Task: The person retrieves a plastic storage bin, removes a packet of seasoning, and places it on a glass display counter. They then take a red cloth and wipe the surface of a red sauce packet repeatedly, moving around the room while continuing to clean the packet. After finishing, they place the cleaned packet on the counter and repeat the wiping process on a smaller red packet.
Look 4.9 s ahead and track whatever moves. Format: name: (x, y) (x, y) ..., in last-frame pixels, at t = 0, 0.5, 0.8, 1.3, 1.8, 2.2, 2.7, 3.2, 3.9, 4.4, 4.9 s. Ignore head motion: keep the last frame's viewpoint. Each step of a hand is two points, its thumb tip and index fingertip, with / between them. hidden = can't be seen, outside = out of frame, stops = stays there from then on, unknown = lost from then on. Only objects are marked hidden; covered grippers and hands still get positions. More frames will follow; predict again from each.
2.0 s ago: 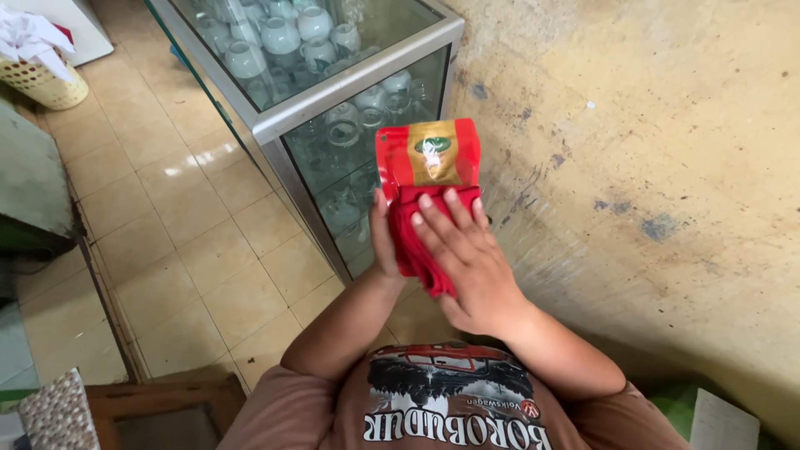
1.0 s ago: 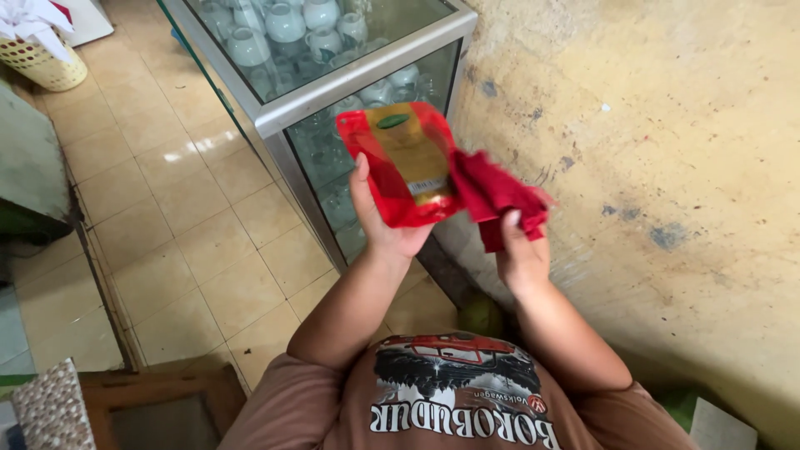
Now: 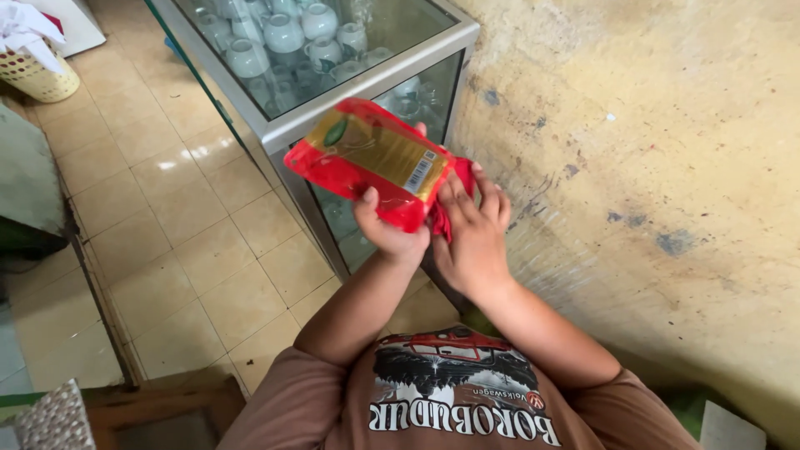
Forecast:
red barbecue sauce pouch: (371, 162) (277, 162) (207, 171) (130, 178) (235, 186) (247, 204) (266, 229) (271, 213) (277, 197) (298, 205) (351, 187)
folded red cloth: (452, 196) (350, 231) (305, 238) (312, 185) (191, 224) (226, 218) (255, 167) (244, 203) (239, 198) (276, 184) (329, 211)
left hand: (376, 194)/(380, 138) (263, 199)/(289, 127) (220, 216)/(217, 138) (71, 191)/(113, 129) (167, 189)/(219, 158) (202, 215)/(253, 185) (242, 242)/(276, 216) (243, 197)/(281, 191) (240, 190)/(285, 186) (285, 209)/(311, 194) (328, 186)/(357, 176)
right hand: (432, 224)/(438, 181) (350, 257)/(327, 215) (282, 245)/(300, 256) (321, 192)/(335, 179) (179, 281)/(186, 203) (234, 254)/(205, 182) (242, 179)/(246, 134) (243, 229)/(214, 174) (248, 229)/(220, 172) (270, 215)/(283, 157) (308, 250)/(314, 189)

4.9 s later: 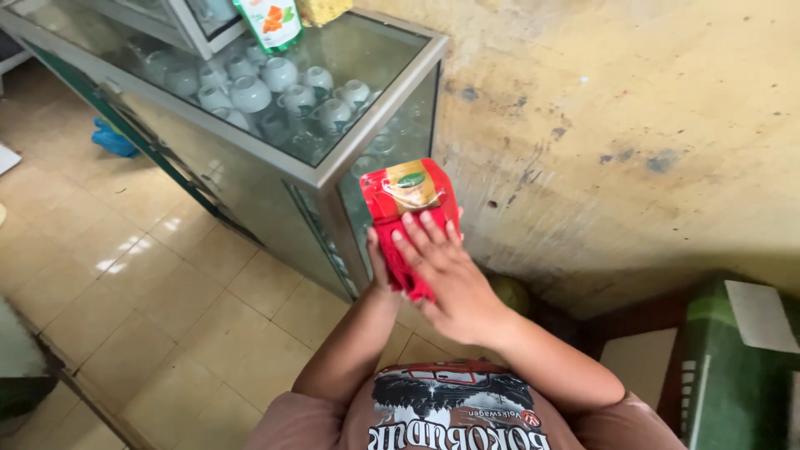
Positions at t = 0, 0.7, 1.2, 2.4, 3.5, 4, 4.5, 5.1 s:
red barbecue sauce pouch: (412, 221) (489, 163) (523, 148) (362, 220) (369, 262) (378, 260) (373, 251) (377, 244)
folded red cloth: (414, 251) (520, 184) (594, 155) (408, 251) (373, 220) (357, 255) (339, 278) (394, 244)
left hand: (393, 228)/(411, 209) (457, 170)/(483, 155) (500, 149)/(504, 129) (334, 237)/(344, 205) (330, 237)/(371, 221) (328, 242)/(371, 222) (323, 233)/(368, 214) (347, 229)/(379, 214)
right hand: (403, 296)/(396, 234) (510, 231)/(502, 181) (604, 184)/(583, 139) (425, 283)/(396, 244) (368, 244)/(370, 189) (368, 288)/(337, 238) (353, 323)/(313, 272) (386, 267)/(385, 230)

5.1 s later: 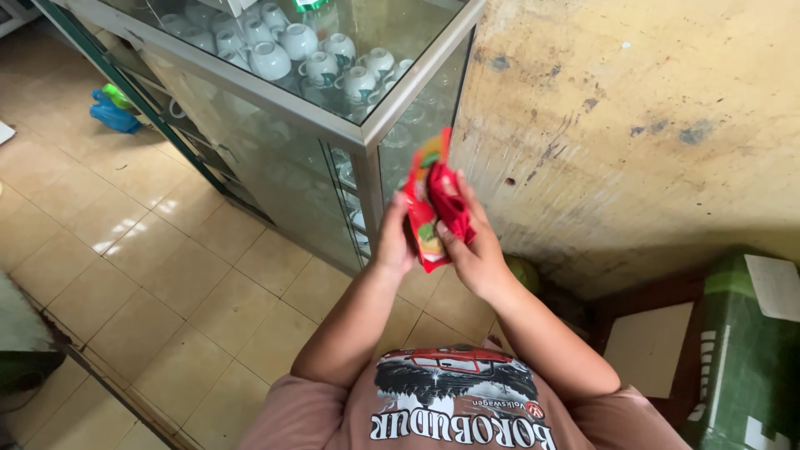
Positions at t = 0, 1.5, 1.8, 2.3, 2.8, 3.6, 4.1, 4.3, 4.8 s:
red barbecue sauce pouch: (428, 204) (389, 201) (372, 185) (376, 181) (370, 177) (368, 162) (372, 164) (363, 148) (340, 146)
folded red cloth: (449, 202) (392, 223) (386, 253) (396, 251) (451, 179) (441, 197) (442, 191) (417, 204) (422, 197)
left hand: (400, 187)/(428, 175) (329, 208)/(374, 180) (312, 201)/(360, 178) (314, 203)/(367, 167) (334, 156)/(374, 151) (339, 170)/(368, 155) (352, 186)/(363, 163) (343, 178)/(352, 152) (339, 175)/(337, 155)
right hand: (440, 226)/(440, 188) (402, 261)/(379, 205) (396, 297)/(364, 244) (399, 294)/(374, 243) (451, 198)/(448, 162) (428, 231)/(423, 186) (431, 218)/(421, 195) (410, 245)/(392, 200) (414, 235)/(402, 196)

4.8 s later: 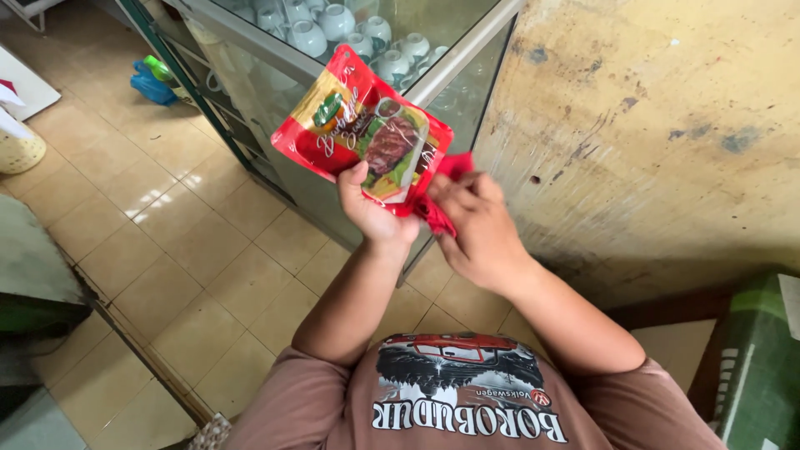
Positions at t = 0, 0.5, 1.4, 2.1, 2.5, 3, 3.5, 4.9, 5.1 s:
red barbecue sauce pouch: (365, 134) (354, 129) (426, 168) (536, 179) (683, 216) outside outside (208, 305) (141, 347)
folded red cloth: (444, 191) (496, 185) (430, 220) (518, 233) (655, 269) outside outside (271, 264) (217, 302)
left hand: (361, 163)/(361, 142) (309, 161)/(321, 122) (380, 167)/(432, 145) (495, 137)/(549, 129) (657, 185)/(719, 199) outside outside (163, 340)/(148, 321) (137, 392)/(46, 429)
right hand: (433, 229)/(424, 189) (540, 169)/(511, 169) (402, 265)/(401, 201) (464, 286)/(507, 205) (572, 309)/(654, 227) outside outside (264, 298)/(236, 274) (199, 338)/(183, 312)

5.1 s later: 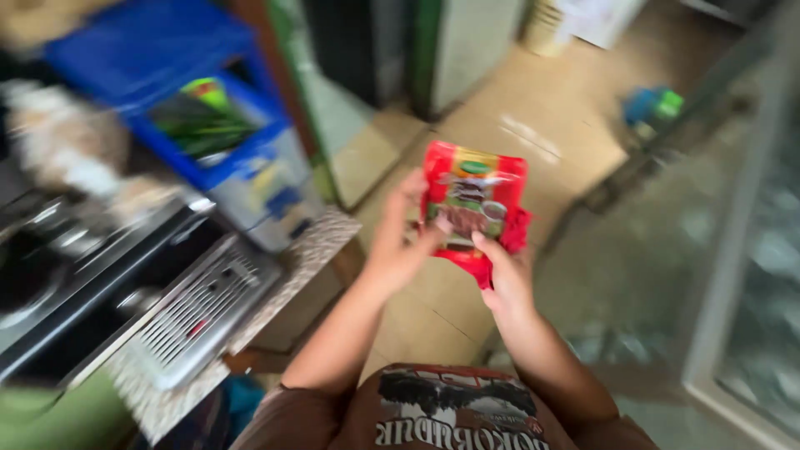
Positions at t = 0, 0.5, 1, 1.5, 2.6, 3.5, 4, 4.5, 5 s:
red barbecue sauce pouch: (470, 204) (315, 256) (142, 297) (93, 337) outside (35, 354) (215, 245) (291, 251) (359, 277)
folded red cloth: (502, 244) (315, 205) (132, 317) (50, 266) (7, 377) (32, 391) (262, 225) (358, 195) (382, 230)
left hand: (449, 218)/(422, 169) (315, 274)/(312, 226) (109, 314)/(123, 238) outside/(10, 278) outside outside (102, 307)/(86, 236) (227, 241)/(270, 219) (328, 250)/(362, 218)
right hand: (472, 236)/(490, 218) (305, 229)/(287, 185) (146, 362)/(82, 302) (55, 293)/(4, 232) (50, 426)/outside (50, 441)/outside (215, 247)/(219, 224) (344, 199)/(359, 192) (367, 250)/(375, 188)

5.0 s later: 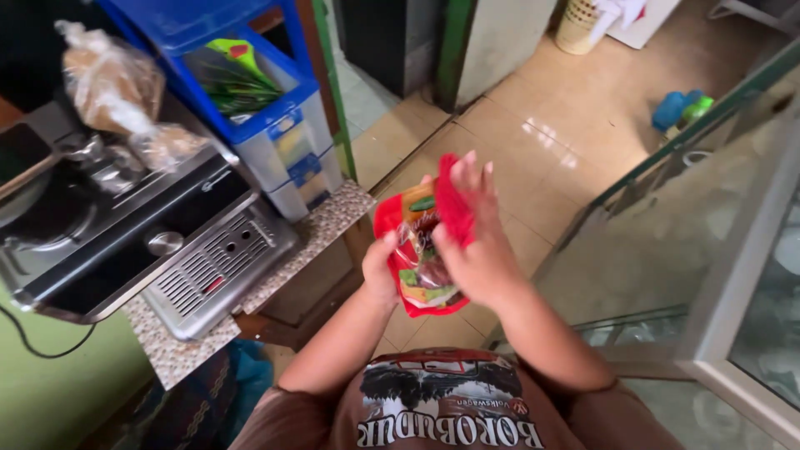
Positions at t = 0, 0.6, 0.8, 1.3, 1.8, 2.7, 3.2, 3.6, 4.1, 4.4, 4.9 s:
red barbecue sauce pouch: (422, 249) (461, 262) (451, 262) (310, 232) (250, 247) (221, 227) (215, 223) (244, 199) (286, 182) (313, 176) (324, 168)
folded red cloth: (455, 202) (481, 221) (435, 250) (346, 223) (279, 213) (208, 264) (218, 220) (236, 225) (291, 220) (380, 242) (337, 241)
left hand: (397, 219)/(427, 191) (418, 213)/(469, 209) (413, 261)/(417, 201) (241, 205)/(274, 194) (216, 253)/(246, 226) (154, 214)/(206, 204) (140, 209)/(195, 183) (175, 183)/(230, 164) (224, 173)/(265, 154) (255, 149)/(300, 149) (265, 160)/(302, 148)
right hand: (435, 222)/(453, 158) (458, 240)/(481, 180) (417, 267)/(420, 217) (337, 254)/(332, 190) (259, 245)/(262, 214) (210, 298)/(171, 250) (217, 247)/(199, 203) (236, 258)/(223, 214) (293, 246)/(296, 192) (356, 282)/(378, 243) (325, 259)/(322, 233)

